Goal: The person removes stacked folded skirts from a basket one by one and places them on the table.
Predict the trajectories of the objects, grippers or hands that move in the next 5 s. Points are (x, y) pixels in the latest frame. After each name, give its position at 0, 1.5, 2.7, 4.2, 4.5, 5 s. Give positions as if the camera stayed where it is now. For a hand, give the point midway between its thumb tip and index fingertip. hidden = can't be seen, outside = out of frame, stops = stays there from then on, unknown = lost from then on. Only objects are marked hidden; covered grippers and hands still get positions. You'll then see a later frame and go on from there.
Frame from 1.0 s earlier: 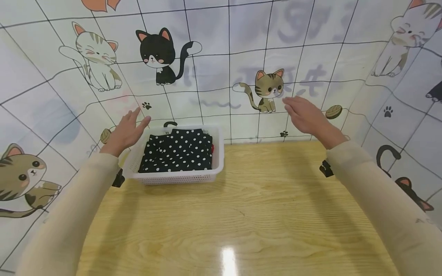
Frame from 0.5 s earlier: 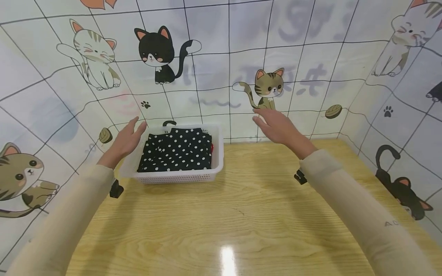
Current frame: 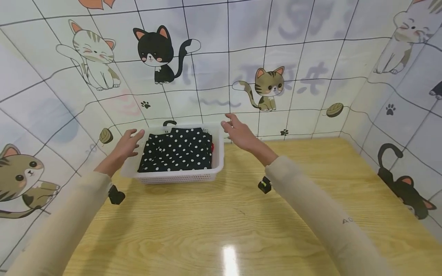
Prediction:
black polka-dot skirt: (177, 151) (176, 152) (177, 151) (180, 140) (191, 136) (216, 137)
left hand: (141, 129) (155, 147) (153, 153) (162, 137) (172, 131) (194, 133)
right hand: (226, 118) (201, 145) (203, 140) (209, 132) (221, 128) (247, 131)

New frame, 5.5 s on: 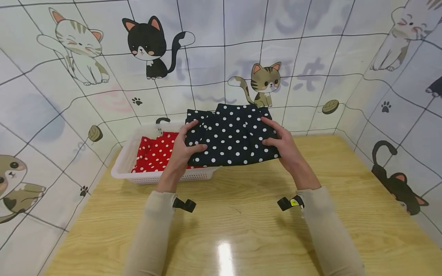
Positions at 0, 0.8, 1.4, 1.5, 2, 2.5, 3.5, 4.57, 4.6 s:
black polka-dot skirt: (232, 136) (258, 133) (268, 137) (270, 137) (273, 143) (271, 149) (266, 153) stops
left hand: (204, 133) (230, 133) (243, 141) (244, 141) (248, 147) (247, 153) (243, 156) (240, 159) (240, 159)
right hand: (265, 129) (292, 126) (297, 131) (298, 131) (302, 135) (298, 143) (291, 149) stops

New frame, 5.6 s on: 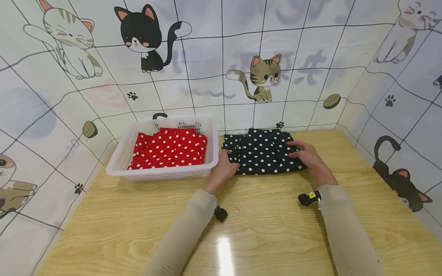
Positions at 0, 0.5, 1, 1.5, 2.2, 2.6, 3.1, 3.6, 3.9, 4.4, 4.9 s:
left hand: (237, 158) (241, 154) (249, 134) (194, 120) (137, 132) (144, 142) (150, 147) (151, 149) (151, 150) (148, 149) (149, 144)
right hand: (292, 149) (298, 143) (305, 121) (282, 116) (204, 132) (192, 141) (190, 151) (185, 149) (185, 146) (188, 141) (188, 136)

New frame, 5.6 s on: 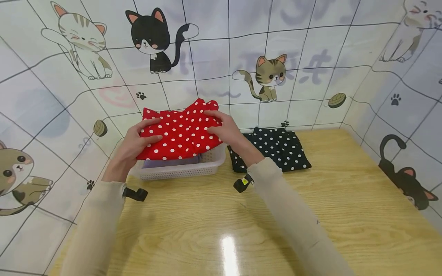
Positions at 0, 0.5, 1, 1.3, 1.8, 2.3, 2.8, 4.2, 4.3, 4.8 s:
red polka-dot skirt: (180, 133) (209, 129) (242, 132) (256, 134) (272, 136) (289, 138) (308, 142) (332, 148) stops
left hand: (162, 126) (186, 125) (221, 131) (236, 132) (250, 136) (264, 139) (284, 144) (323, 159) (325, 161) (323, 155)
right hand: (207, 121) (238, 118) (269, 121) (282, 123) (299, 123) (314, 126) (334, 133) (358, 149) (355, 151) (337, 148)

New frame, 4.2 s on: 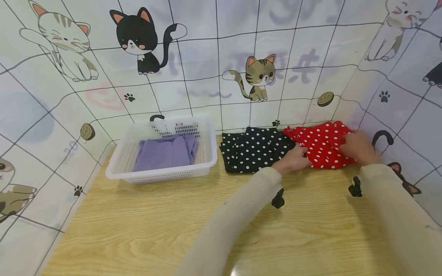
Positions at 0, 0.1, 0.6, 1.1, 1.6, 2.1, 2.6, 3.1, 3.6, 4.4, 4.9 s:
black polka-dot skirt: (258, 151) (258, 151) (252, 150) (249, 151) (242, 151) stops
right hand: (347, 147) (344, 148) (326, 146) (311, 146) (311, 140) (291, 114) (250, 105) (205, 110) (186, 128) (186, 147) (184, 147)

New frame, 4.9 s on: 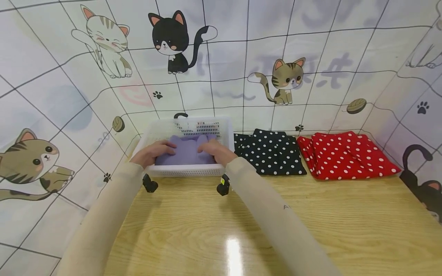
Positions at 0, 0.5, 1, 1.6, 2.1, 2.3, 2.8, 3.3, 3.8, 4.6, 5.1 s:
lavender skirt: (186, 151) (183, 152) (183, 148) (187, 139) (206, 139) (217, 143) (251, 153) (267, 158) (273, 166) (277, 177) (277, 188)
left hand: (178, 150) (176, 148) (176, 143) (176, 133) (189, 133) (199, 136) (226, 145) (239, 153) (247, 160) (251, 171) (254, 179)
right hand: (206, 146) (203, 149) (205, 146) (209, 129) (226, 129) (239, 134) (275, 143) (291, 148) (298, 157) (300, 169) (300, 180)

